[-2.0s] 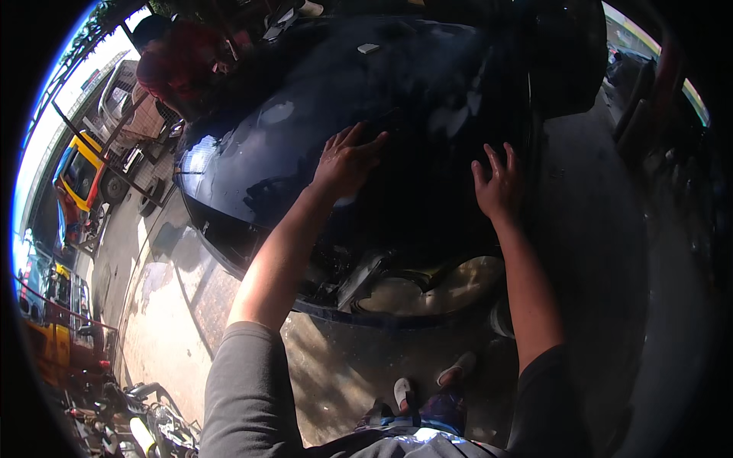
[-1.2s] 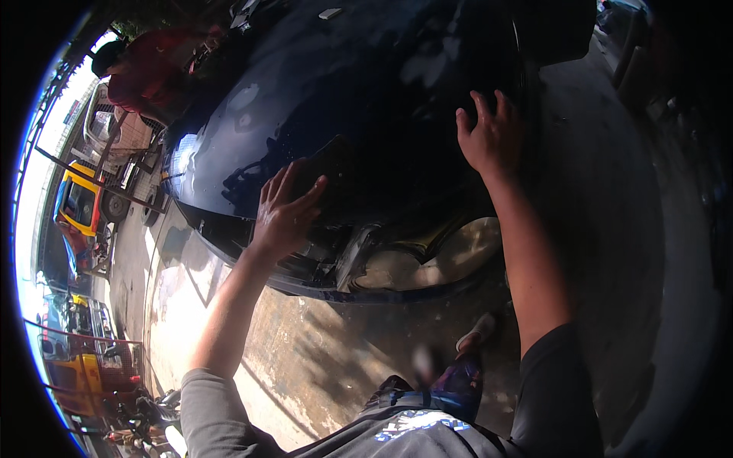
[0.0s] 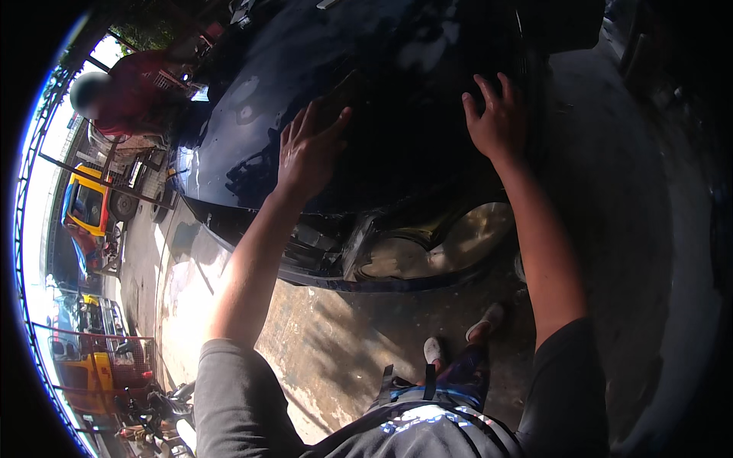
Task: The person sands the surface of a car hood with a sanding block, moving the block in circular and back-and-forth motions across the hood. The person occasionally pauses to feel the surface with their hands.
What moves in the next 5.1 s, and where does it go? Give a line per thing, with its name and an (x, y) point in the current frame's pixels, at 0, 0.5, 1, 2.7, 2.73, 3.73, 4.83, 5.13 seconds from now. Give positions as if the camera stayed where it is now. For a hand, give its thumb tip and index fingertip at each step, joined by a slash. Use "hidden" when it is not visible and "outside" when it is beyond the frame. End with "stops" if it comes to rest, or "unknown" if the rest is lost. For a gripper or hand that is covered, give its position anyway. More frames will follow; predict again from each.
black sanding block: (338, 103) (326, 117) (298, 149) (294, 113) (295, 129) (311, 176) (319, 151) (340, 116)
left hand: (335, 147)/(344, 114) (327, 160)/(335, 126) (302, 180)/(309, 149) (302, 145)/(306, 108) (301, 162)/(305, 125) (316, 205)/(326, 174) (316, 188)/(330, 160) (341, 155)/(354, 123)

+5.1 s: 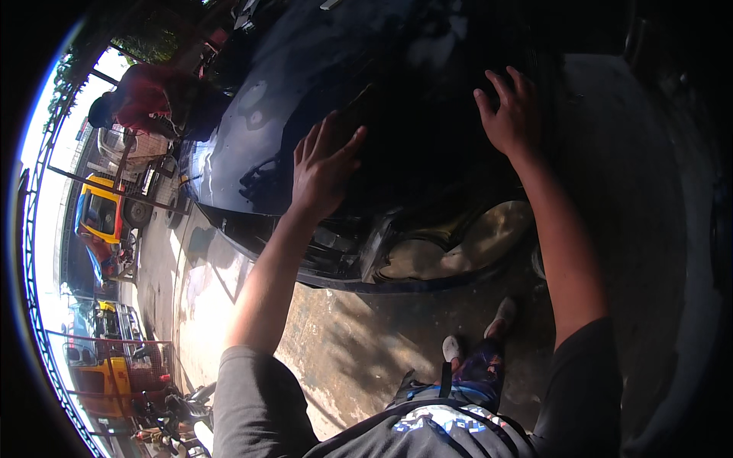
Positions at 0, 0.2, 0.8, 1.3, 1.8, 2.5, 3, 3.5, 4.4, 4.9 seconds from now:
black sanding block: (352, 118) (343, 146) (318, 106) (285, 121) (246, 177) (336, 165) (378, 142) (378, 105) (333, 136) (312, 169)
left hand: (354, 157)/(366, 124) (341, 186)/(353, 156) (331, 139)/(335, 107) (306, 154)/(302, 122) (266, 184)/(249, 164) (354, 191)/(336, 163) (391, 173)/(385, 142) (392, 143)/(378, 115) (349, 155)/(323, 136) (333, 187)/(313, 161)
right hand: (475, 88)/(489, 71) (473, 90)/(487, 71) (477, 90)/(491, 71) (481, 91)/(493, 71) (489, 88)/(499, 70) (495, 83)/(502, 66) (494, 84)/(500, 65) (492, 83)/(497, 66) (499, 55)/(499, 35) (504, 55)/(503, 36)

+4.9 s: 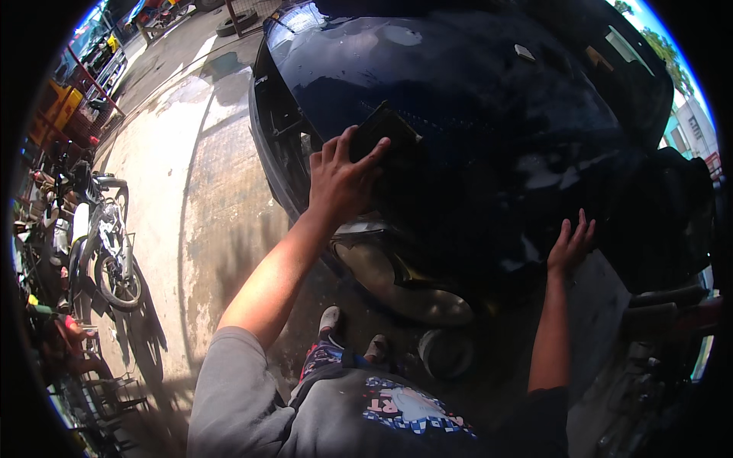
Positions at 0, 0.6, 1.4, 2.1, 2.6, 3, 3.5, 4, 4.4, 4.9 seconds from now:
black sanding block: (380, 137) (373, 150) (442, 182) (445, 162) (412, 164) (420, 150) (429, 145) (399, 139) (398, 165) (381, 159)
left hand: (378, 165)/(388, 134) (376, 164)/(391, 129) (398, 204)/(402, 160) (404, 237)/(386, 200) (425, 216)/(410, 211) (432, 214)/(407, 223) (431, 205)/(414, 204) (430, 214)/(404, 225) stops
right hand: (567, 221)/(581, 210) (566, 220)/(579, 209) (429, 210)/(421, 161) (448, 186)/(428, 149) (410, 182)/(382, 149) (415, 170)/(386, 139) (420, 153)/(395, 125) (397, 162)/(372, 133) (393, 180)/(368, 150) (384, 183)/(355, 156)

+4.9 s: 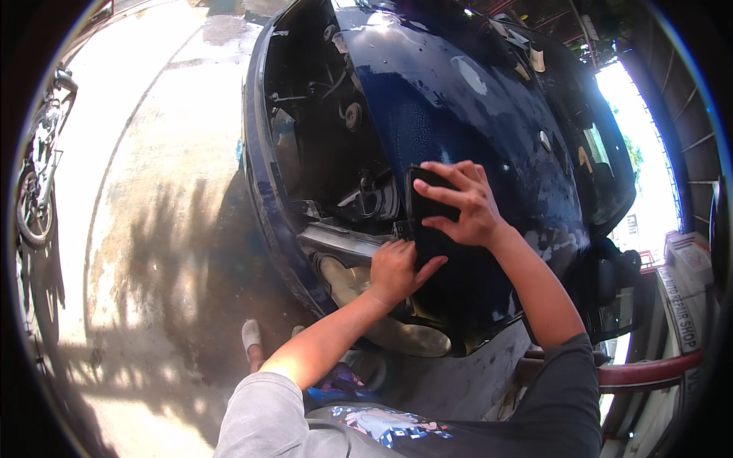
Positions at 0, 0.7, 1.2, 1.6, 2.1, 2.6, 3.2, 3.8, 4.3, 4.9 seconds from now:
black sanding block: (434, 194) (383, 98) (392, 115) (378, 91) (500, 208) (517, 206) (484, 224) (413, 220) (455, 216) (499, 207)
left hand: (443, 260)/(413, 258) (442, 260)/(410, 261) (441, 258)/(410, 260) (438, 259)/(410, 256) (430, 261)/(408, 252) (404, 253)/(393, 241) (419, 102)/(416, 79) (423, 101)/(418, 79) stops
right hand: (421, 216)/(411, 180) (374, 126)/(370, 94) (384, 146)/(378, 113) (372, 124)/(368, 90) (480, 203)/(499, 184) (502, 202)/(518, 191) (460, 215)/(489, 207) (407, 222)/(438, 199) (432, 219)/(462, 200) (471, 203)/(498, 199)

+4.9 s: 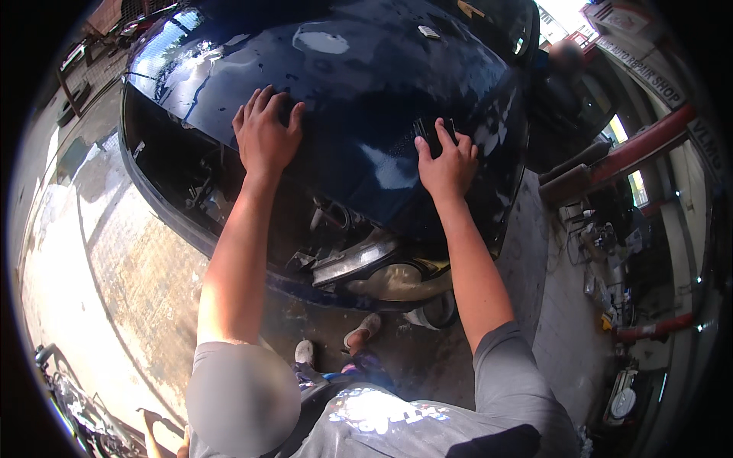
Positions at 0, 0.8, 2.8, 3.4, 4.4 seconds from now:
black sanding block: (436, 139) (404, 161) (403, 111) (496, 257) (422, 258)
left hand: (298, 105)/(283, 94) (303, 102)/(288, 94) (285, 106)/(273, 107) (400, 228)/(399, 176) (349, 288)/(351, 242)
right hand: (412, 155)/(431, 132) (383, 169)/(401, 142) (387, 123)/(400, 99) (504, 242)/(508, 231) (432, 252)/(449, 232)

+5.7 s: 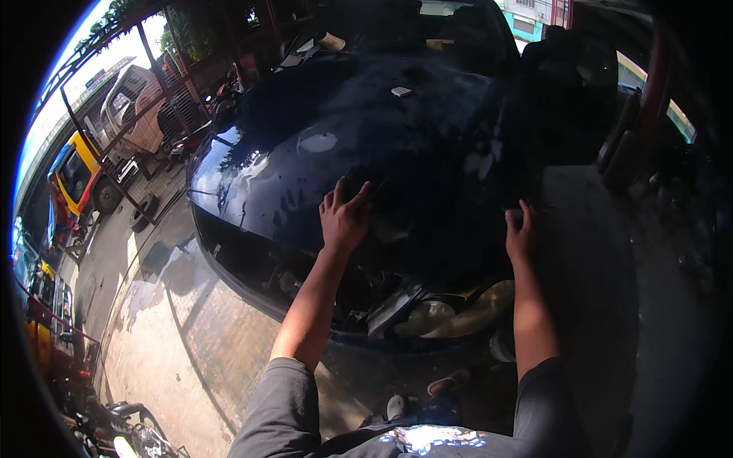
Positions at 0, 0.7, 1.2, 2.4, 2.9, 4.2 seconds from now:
black sanding block: (357, 191) (358, 229) (359, 190) (353, 196) (351, 191) (373, 205)
left hand: (368, 228)/(371, 202) (363, 244)/(369, 219) (366, 223)/(371, 201) (367, 225)/(370, 201) (354, 233)/(356, 208) (373, 227)/(379, 204)
right hand: (507, 211)/(520, 200) (508, 214)/(519, 202) (509, 215)/(519, 203) (511, 215)/(520, 202) (509, 214)/(518, 203) (536, 227)/(544, 216)

